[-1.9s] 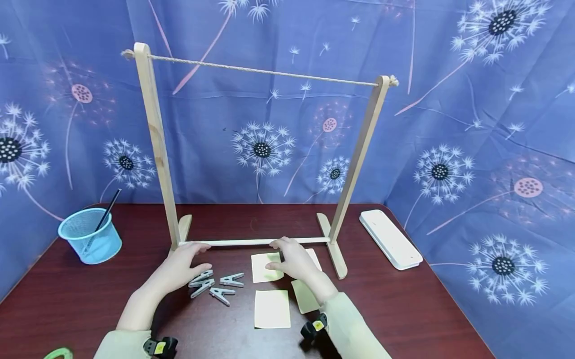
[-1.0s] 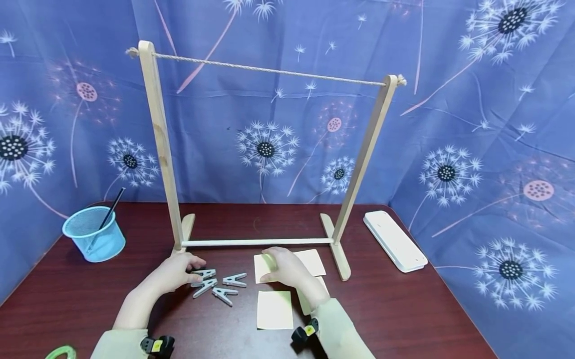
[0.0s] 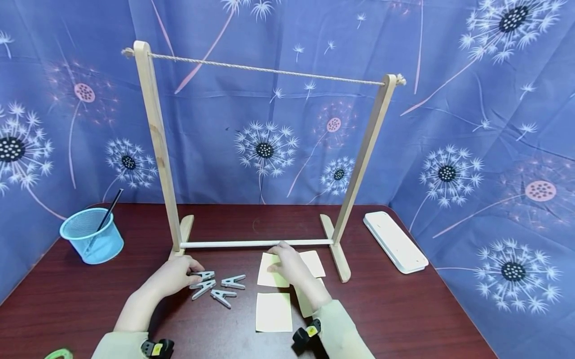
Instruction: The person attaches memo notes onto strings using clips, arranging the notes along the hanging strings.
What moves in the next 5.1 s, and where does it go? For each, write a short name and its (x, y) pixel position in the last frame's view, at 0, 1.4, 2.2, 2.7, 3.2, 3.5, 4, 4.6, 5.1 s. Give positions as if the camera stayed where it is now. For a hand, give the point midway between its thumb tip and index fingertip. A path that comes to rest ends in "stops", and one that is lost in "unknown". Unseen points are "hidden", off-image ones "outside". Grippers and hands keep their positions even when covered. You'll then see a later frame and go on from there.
yellow memo note: (273, 270) (273, 259) (273, 258) (272, 255) (269, 255) (267, 246) (254, 213) (228, 167) (203, 121)
gray clothespin: (204, 276) (203, 275) (210, 261) (213, 248) (208, 239) (204, 232) (187, 196) (155, 128) (147, 40)
left hand: (205, 277) (199, 281) (206, 261) (216, 244) (210, 237) (203, 226) (189, 190) (157, 120) (142, 25)
right hand: (269, 260) (277, 254) (280, 252) (283, 249) (280, 249) (277, 240) (267, 209) (244, 163) (222, 119)

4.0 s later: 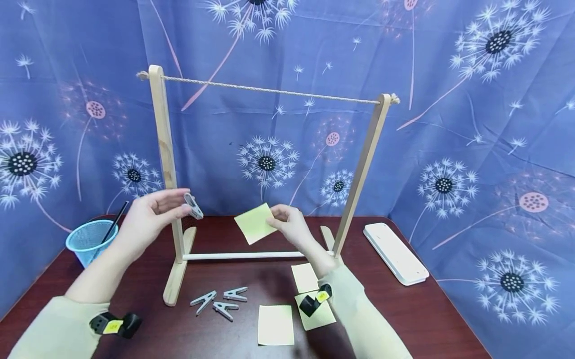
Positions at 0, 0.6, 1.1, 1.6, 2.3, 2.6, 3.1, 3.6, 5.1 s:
yellow memo note: (256, 223) (232, 179) (210, 135) (197, 116) (192, 107) (188, 106) stops
gray clothespin: (193, 206) (166, 142) (162, 63) (181, 44) (178, 52) (179, 55) (182, 66) (184, 72) (185, 73)
left hand: (194, 200) (168, 134) (158, 50) (179, 27) (178, 31) (182, 35) (184, 44) (185, 49) (184, 55)
right hand: (269, 219) (247, 174) (227, 133) (215, 117) (211, 108) (208, 107) (209, 108) (208, 108) (213, 108)

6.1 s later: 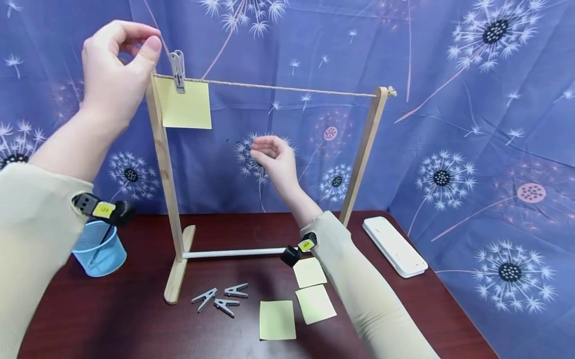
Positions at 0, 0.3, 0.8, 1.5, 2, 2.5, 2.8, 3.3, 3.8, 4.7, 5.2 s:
gray clothespin: (206, 297) (206, 297) (206, 297) (206, 297) (206, 297) (208, 294) (208, 294) (208, 294) (208, 291) (211, 279) (211, 274)
left hand: (166, 38) (187, 90) (201, 190) (214, 254) (215, 284) (212, 296) (209, 301) (206, 303) (206, 299) (211, 284) (213, 275)
right hand: (255, 147) (261, 173) (288, 216) (304, 247) (307, 259) (305, 269) (305, 272) (306, 272) (305, 271) (305, 267) (307, 265)

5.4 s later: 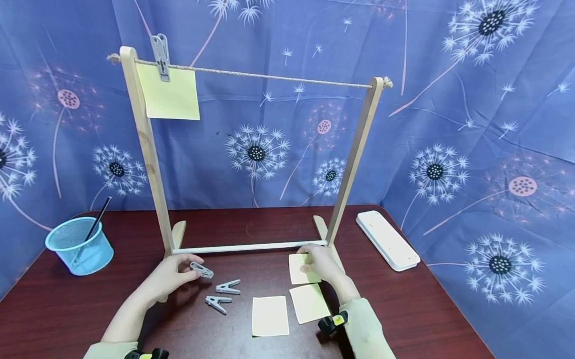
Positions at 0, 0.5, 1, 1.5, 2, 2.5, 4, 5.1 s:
yellow memo note: (305, 268) (306, 265) (300, 252) (296, 250) (295, 253) (292, 252) (261, 198) (243, 131)
gray clothespin: (202, 270) (204, 260) (199, 256) (197, 255) (199, 256) (202, 255) (206, 196) (211, 100)
left hand: (205, 269) (203, 256) (201, 247) (200, 247) (202, 247) (204, 245) (210, 189) (216, 91)
right hand: (301, 262) (305, 254) (304, 244) (304, 244) (302, 244) (301, 245) (270, 191) (256, 125)

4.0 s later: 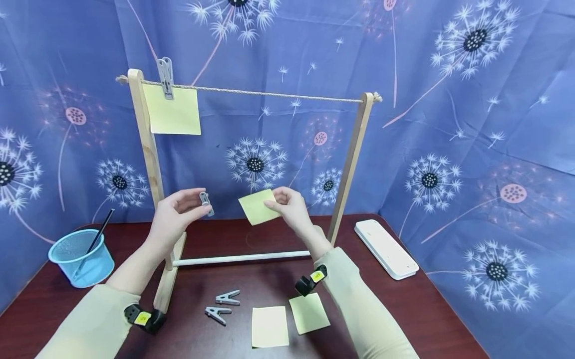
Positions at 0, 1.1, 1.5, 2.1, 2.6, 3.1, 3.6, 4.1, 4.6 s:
yellow memo note: (260, 206) (242, 142) (238, 125) (230, 120) stops
gray clothespin: (207, 204) (212, 113) (205, 74) (215, 57) (219, 67) (219, 70) (222, 75) (225, 82) (226, 83)
left hand: (210, 198) (217, 105) (209, 65) (221, 44) (226, 49) (222, 52) (227, 57) (231, 64) (232, 67)
right hand: (268, 200) (255, 136) (252, 118) (244, 113) stops

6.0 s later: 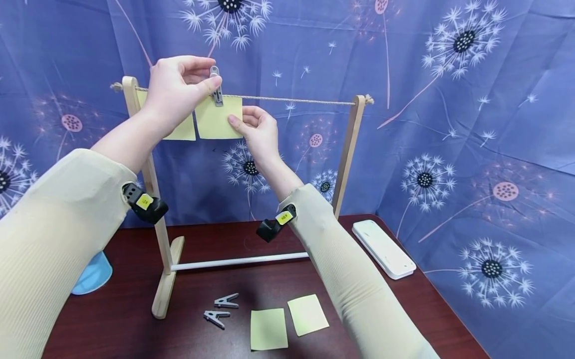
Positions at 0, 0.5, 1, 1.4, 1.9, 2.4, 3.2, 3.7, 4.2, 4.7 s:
left hand: (221, 69) (216, 69) (208, 80) (218, 124) (231, 193) (237, 245) (239, 291) (240, 300) stops
right hand: (234, 113) (238, 123) (247, 137) (253, 161) (269, 204) (282, 242) (292, 282) (297, 300) stops

